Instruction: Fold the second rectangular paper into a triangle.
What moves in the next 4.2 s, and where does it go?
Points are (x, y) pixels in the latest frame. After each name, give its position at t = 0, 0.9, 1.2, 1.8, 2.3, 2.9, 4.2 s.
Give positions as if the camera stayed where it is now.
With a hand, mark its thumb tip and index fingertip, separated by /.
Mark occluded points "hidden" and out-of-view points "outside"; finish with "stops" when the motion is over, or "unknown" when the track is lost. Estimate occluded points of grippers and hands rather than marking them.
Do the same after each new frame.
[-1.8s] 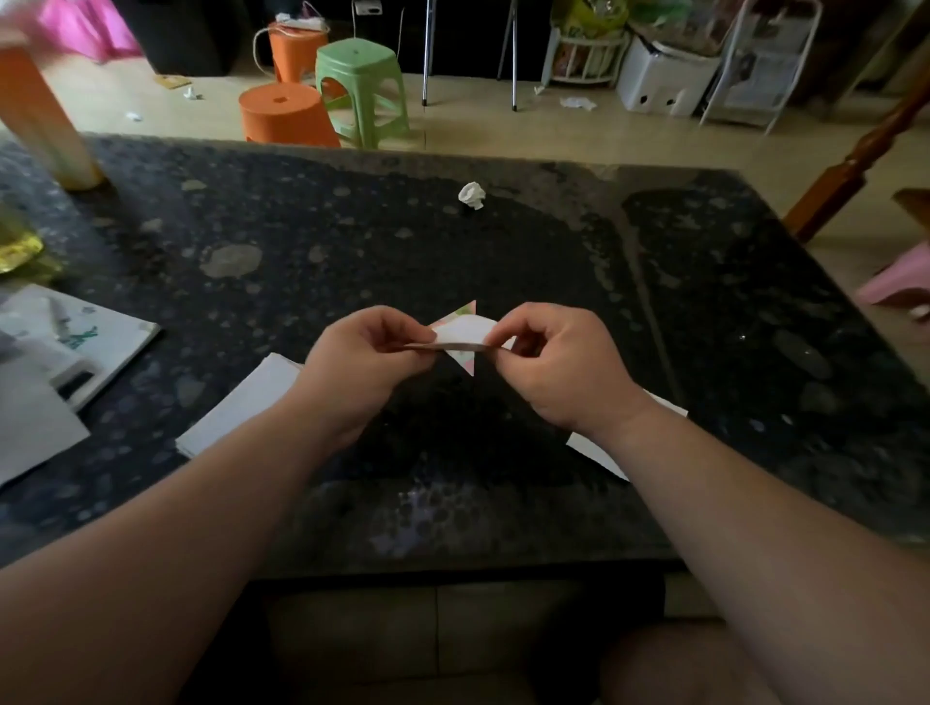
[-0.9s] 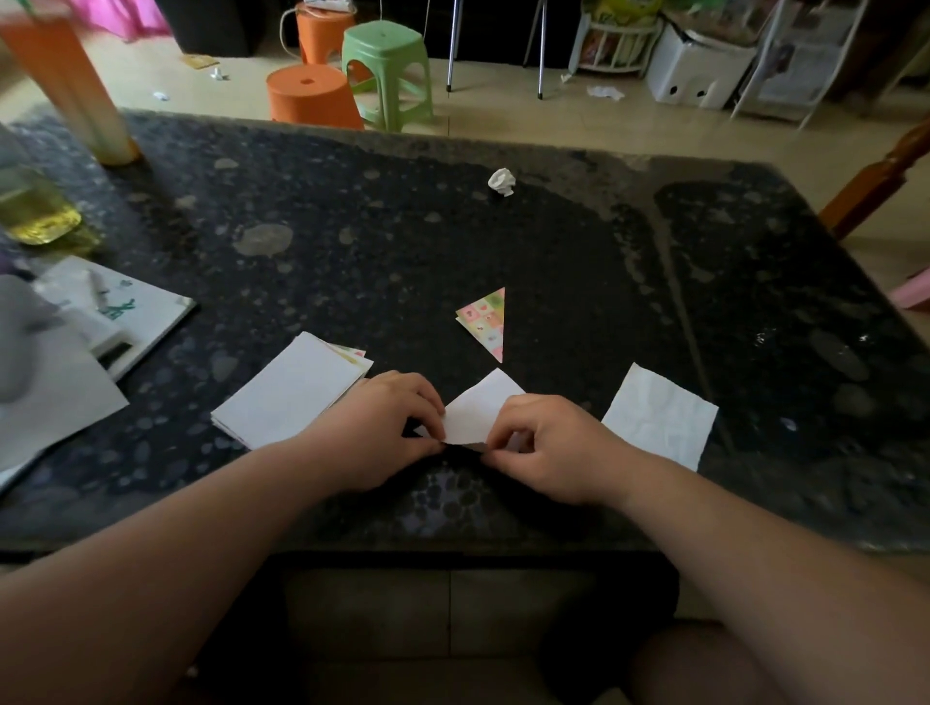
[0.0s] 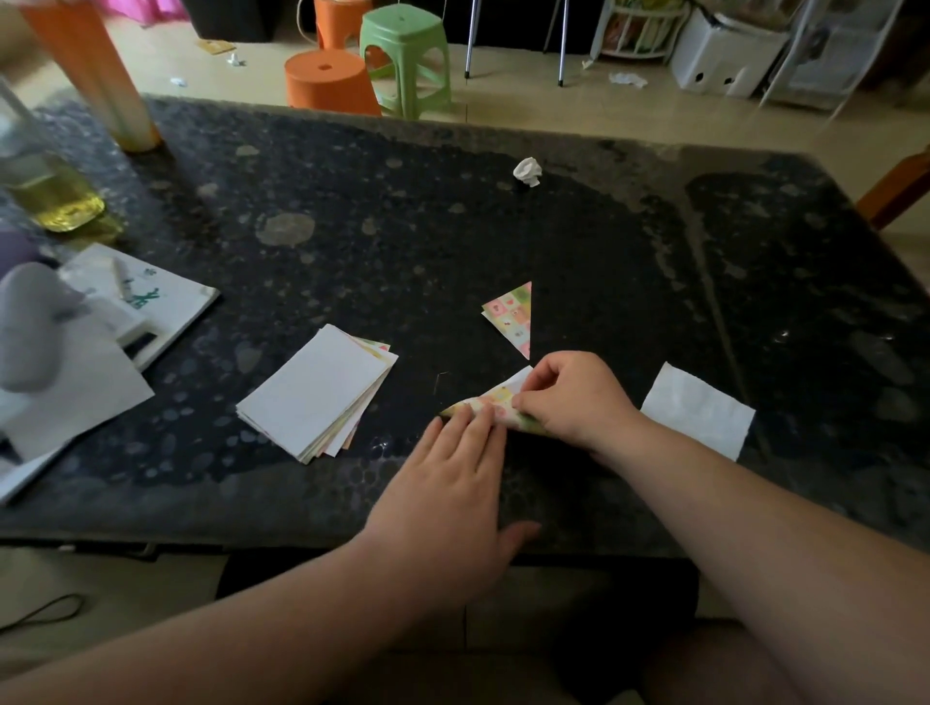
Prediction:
left hand: (543, 512)/(509, 401) (552, 519)/(526, 424) (555, 508)/(526, 413) (561, 509)/(541, 413) (564, 510)/(537, 410) (563, 514)/(549, 423) (541, 514)/(513, 410)
right hand: (515, 396)/(519, 391) (512, 389)/(518, 386) (514, 389)/(520, 385) (516, 391)/(521, 383) (513, 387)/(512, 375) (511, 386)/(514, 375) (494, 419)/(557, 410)

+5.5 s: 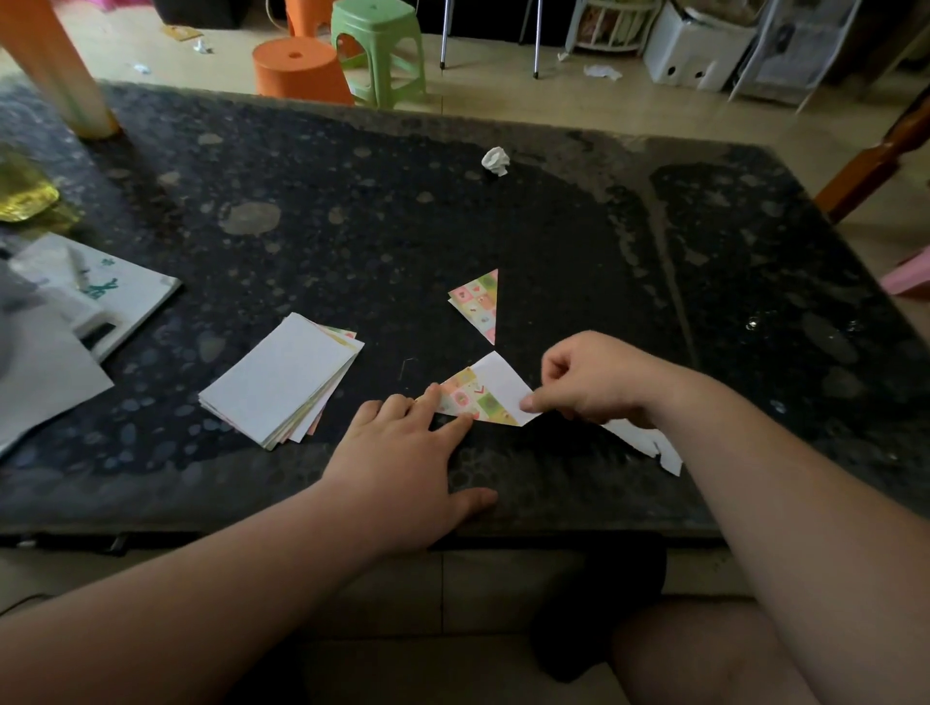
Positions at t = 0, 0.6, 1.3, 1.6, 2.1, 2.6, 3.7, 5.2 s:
left hand: (502, 483)/(477, 397) (463, 398)/(426, 404) (438, 401)/(405, 397) (415, 404)/(392, 400) (395, 386)/(401, 389) (460, 407)/(450, 381) (459, 385)/(466, 399) (469, 398)/(465, 384)
right hand: (523, 407)/(552, 401) (470, 407)/(503, 425) (474, 412)/(502, 425) (477, 415)/(505, 425) (500, 419)/(519, 429) (513, 407)/(518, 403) (468, 434)/(467, 375) (486, 389)/(488, 335)

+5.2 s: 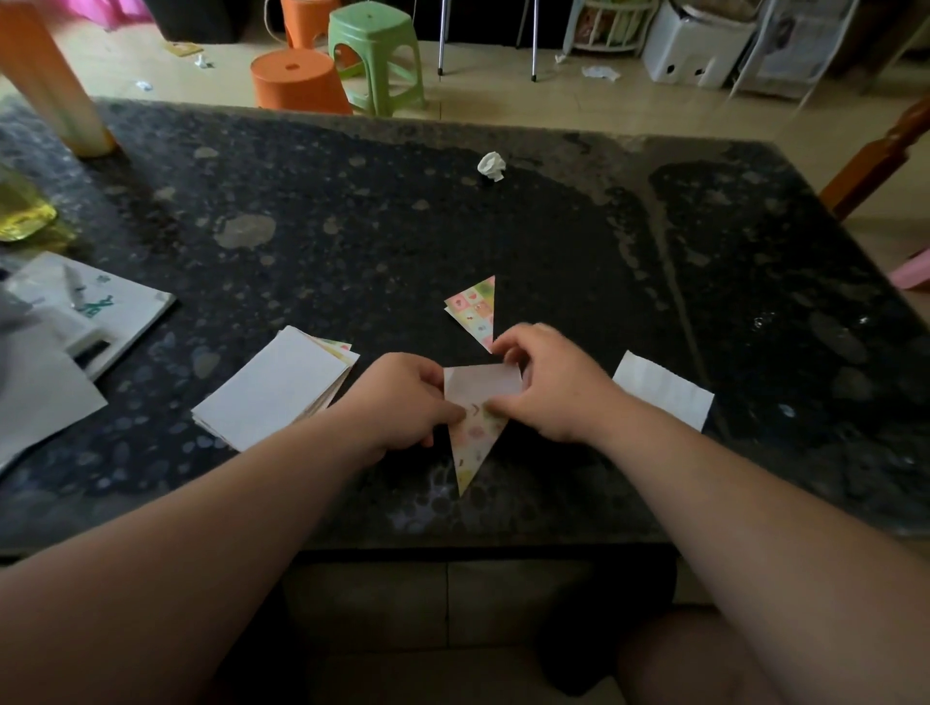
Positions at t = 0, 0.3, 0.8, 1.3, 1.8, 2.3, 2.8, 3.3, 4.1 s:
floral and white paper sheet: (475, 414) (474, 402) (469, 421) (467, 424) (466, 427) (464, 434) (463, 436) (468, 435) (471, 438)
left hand: (466, 409)/(461, 395) (460, 401)/(456, 394) (457, 404)/(447, 385) (457, 392)/(476, 378) (449, 395)/(467, 388) (437, 403)/(459, 405) (439, 406)/(460, 409) (446, 412)/(469, 412) (443, 425)/(459, 403)
right hand: (482, 400)/(484, 344) (520, 392)/(518, 382) (498, 405)/(500, 400) (483, 396)/(479, 386) (507, 404)/(496, 404) (515, 407)/(493, 406) (514, 411)/(489, 404) (507, 415)/(480, 404) (522, 412)/(495, 391)

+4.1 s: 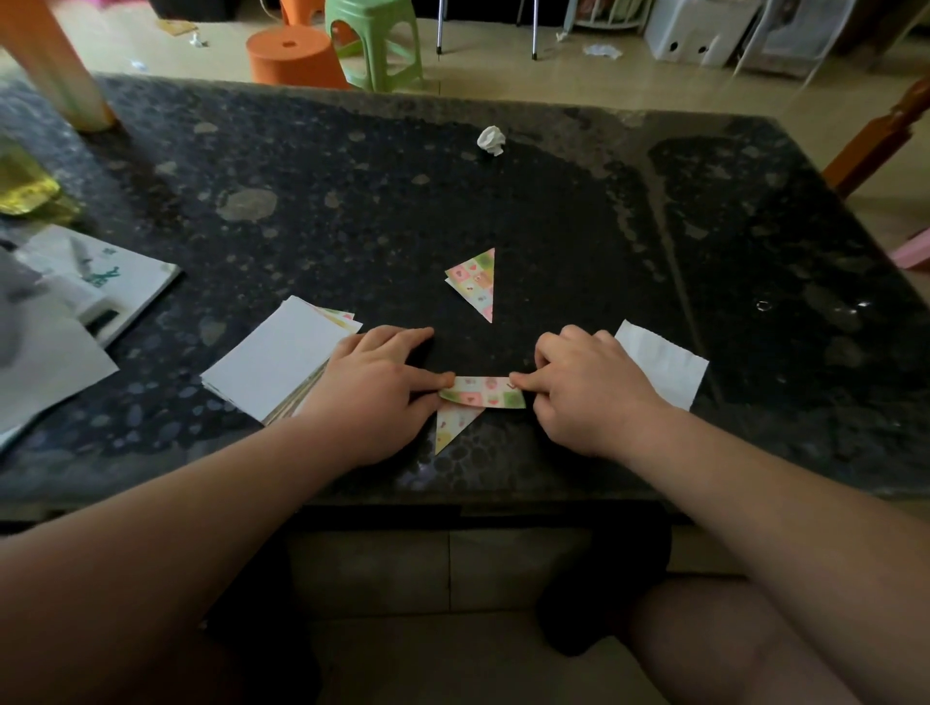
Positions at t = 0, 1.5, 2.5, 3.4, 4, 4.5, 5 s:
floral and white paper sheet: (471, 401) (493, 343) (486, 393) (484, 391) (488, 383) stops
left hand: (444, 387)/(459, 368) (465, 360)/(476, 305) (437, 403)/(475, 401) (508, 475)/(498, 392) (488, 462)/(490, 437) (500, 490)/(514, 407) (511, 494)/(525, 399)
right hand: (521, 375)/(494, 357) (514, 346)/(515, 334) (520, 386)/(534, 353) (556, 408)/(514, 389) (531, 421)/(526, 423) (521, 410)/(531, 422) (523, 400)/(526, 408)

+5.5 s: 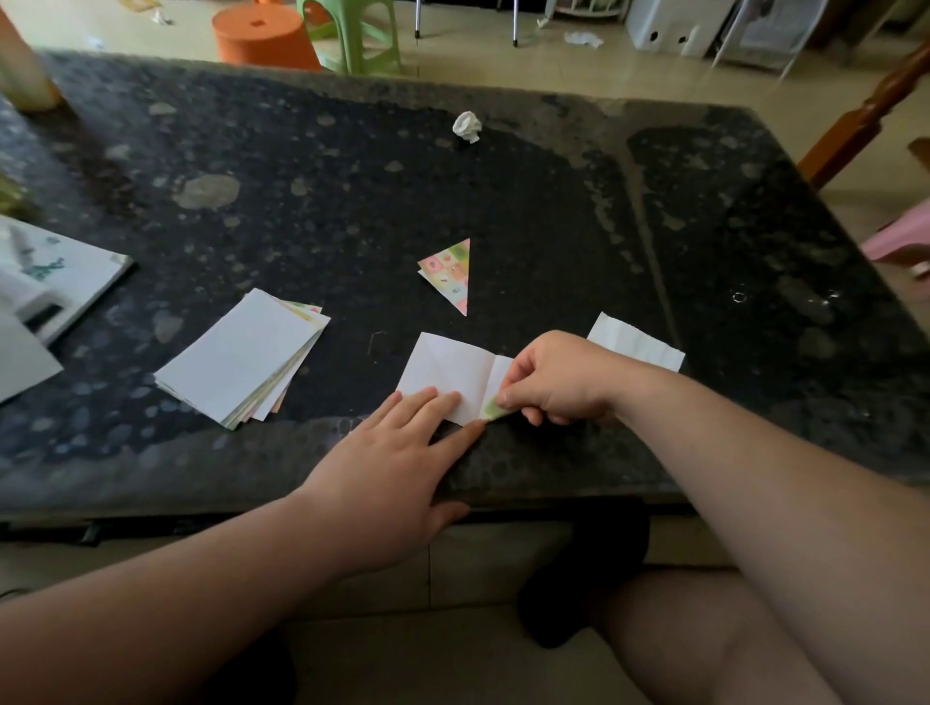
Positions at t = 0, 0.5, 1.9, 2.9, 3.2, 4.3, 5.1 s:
left hand: (483, 496)/(497, 397) (480, 495)/(494, 401) (474, 508)/(475, 423) (503, 520)/(494, 402) (502, 523)/(495, 405) (487, 502)/(465, 459) (416, 353)/(391, 317)
right hand: (506, 398)/(507, 409) (492, 393)/(496, 406) (501, 394)/(500, 410) (491, 414)/(521, 403) (521, 404)/(540, 391) (493, 409)/(516, 398) (456, 408)/(478, 347)

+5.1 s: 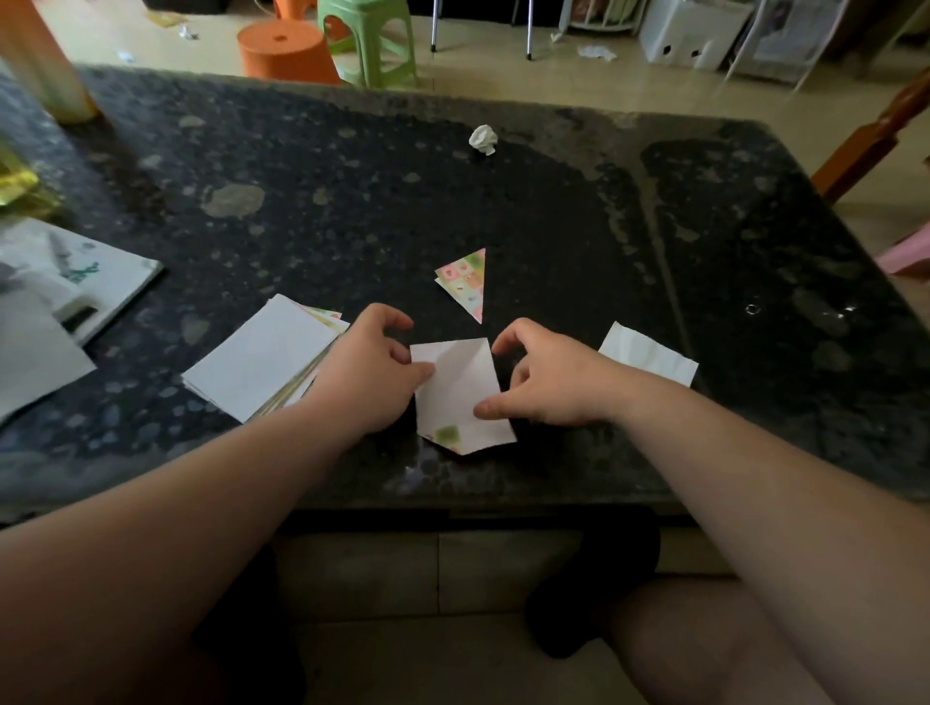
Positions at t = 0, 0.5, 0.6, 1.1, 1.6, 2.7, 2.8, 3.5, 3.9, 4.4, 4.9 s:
floral and white paper sheet: (459, 392) (444, 394) (443, 386) (438, 379) (439, 379) (440, 378) (440, 377) (449, 387) (470, 368) (469, 354) (463, 412)
left hand: (433, 359)/(409, 324) (425, 365)/(408, 336) (426, 371)/(415, 339) (418, 414)/(424, 374) (419, 401)/(431, 404) (489, 482)/(447, 398) (477, 470)/(448, 401) (421, 396)/(392, 395) (424, 372)/(426, 369) (426, 366)/(435, 347) (440, 396)/(434, 401)
right hand: (472, 413)/(493, 355) (462, 444)/(450, 414) (458, 434)/(452, 420) (444, 383)/(443, 361) (447, 386)/(451, 376) (451, 371)/(454, 325) (445, 387)/(440, 307) (447, 394)/(463, 391) (467, 377)/(469, 371) (495, 346)/(468, 343) (458, 399)/(462, 410)

